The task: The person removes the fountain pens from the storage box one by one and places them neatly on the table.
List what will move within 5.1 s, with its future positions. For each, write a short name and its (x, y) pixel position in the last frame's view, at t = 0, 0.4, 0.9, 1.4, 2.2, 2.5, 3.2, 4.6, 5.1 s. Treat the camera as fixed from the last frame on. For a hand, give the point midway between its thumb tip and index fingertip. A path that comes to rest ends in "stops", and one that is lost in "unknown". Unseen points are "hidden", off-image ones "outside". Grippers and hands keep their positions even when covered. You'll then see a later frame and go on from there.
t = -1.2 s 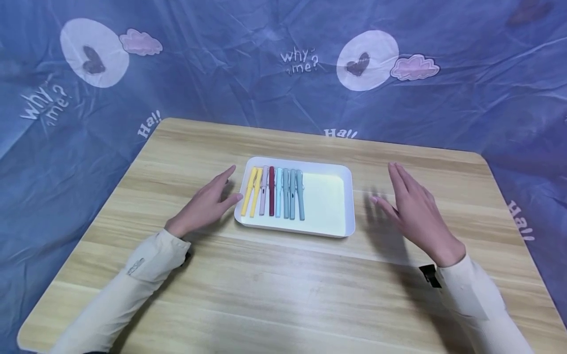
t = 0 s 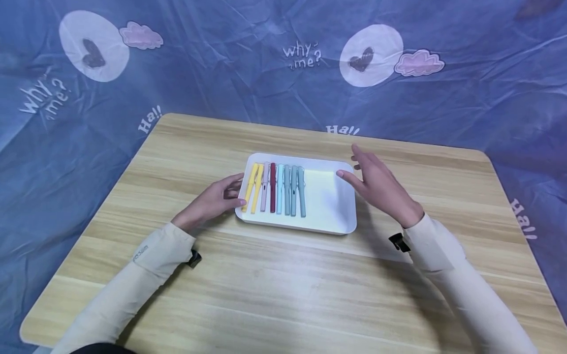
gray-teal fountain pen: (302, 192) (302, 192) (302, 192) (302, 192) (302, 192) (302, 191) (304, 191) (308, 181) (323, 169)
right hand: (353, 158) (334, 157) (316, 153) (305, 167) (305, 183) (305, 188) (306, 188) (312, 179) (325, 166)

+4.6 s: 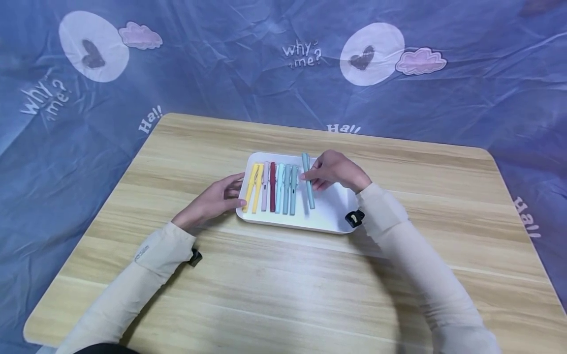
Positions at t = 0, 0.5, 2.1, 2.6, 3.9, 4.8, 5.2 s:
gray-teal fountain pen: (308, 181) (324, 170) (374, 188) (372, 201) (371, 205) (364, 207) (364, 207)
right hand: (313, 179) (326, 165) (376, 183) (373, 197) (374, 201) (391, 185) (391, 175)

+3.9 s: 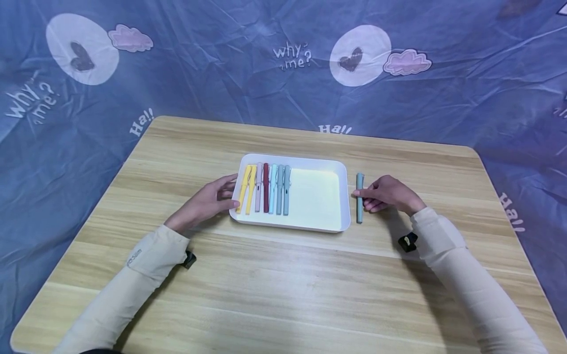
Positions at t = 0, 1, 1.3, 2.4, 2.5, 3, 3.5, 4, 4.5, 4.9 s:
right hand: (366, 199) (381, 183) (381, 174) (338, 155) (333, 156) (315, 166) (301, 168) (295, 178) (292, 185) (291, 189)

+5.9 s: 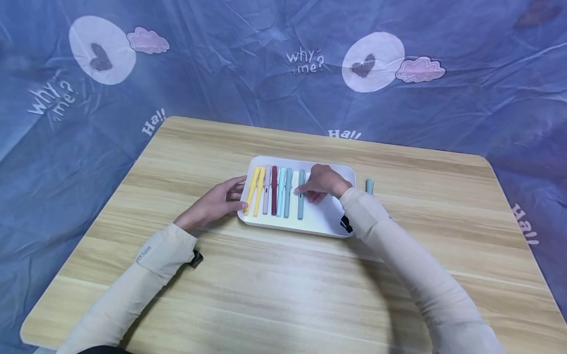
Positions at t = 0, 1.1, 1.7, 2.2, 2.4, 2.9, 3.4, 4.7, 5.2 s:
gray-teal fountain pen: (301, 195) (303, 185) (318, 169) (344, 165) (352, 166) (372, 170) (388, 180) (384, 204) (382, 207)
right hand: (306, 194) (305, 183) (321, 165) (347, 161) (355, 162) (376, 164) (393, 177) (388, 201) (386, 205)

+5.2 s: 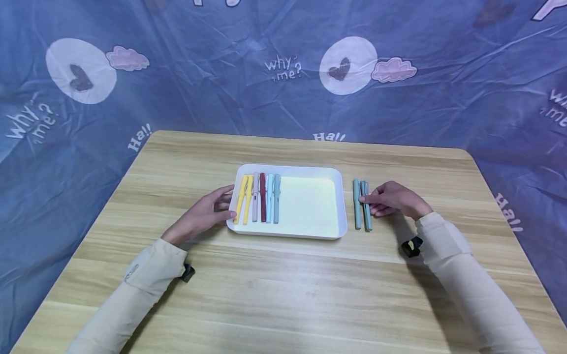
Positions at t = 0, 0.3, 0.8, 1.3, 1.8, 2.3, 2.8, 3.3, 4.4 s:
gray-teal fountain pen: (367, 206) (366, 204) (365, 203) (365, 205) (355, 200) stops
right hand: (372, 203) (371, 203) (372, 202) (373, 202) (378, 199) (375, 186) (358, 175) (327, 169) (294, 186)

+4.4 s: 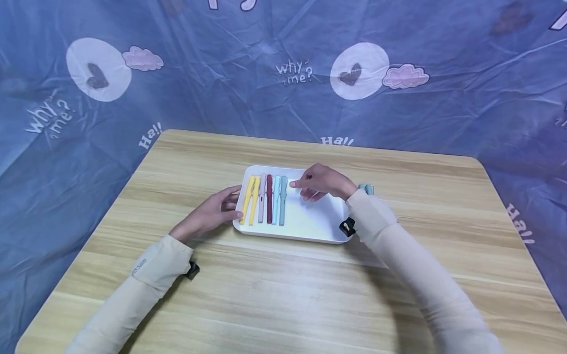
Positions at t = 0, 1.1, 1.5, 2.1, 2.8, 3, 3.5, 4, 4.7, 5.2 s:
gray-teal fountain pen: (283, 201) (283, 201) (282, 200) (288, 202) (289, 201) (288, 199) (288, 190) (297, 182) (323, 178) (352, 182)
right hand: (301, 189) (288, 197) (288, 198) (292, 200) (292, 201) (291, 197) (290, 189) (300, 179) (327, 174) (358, 178)

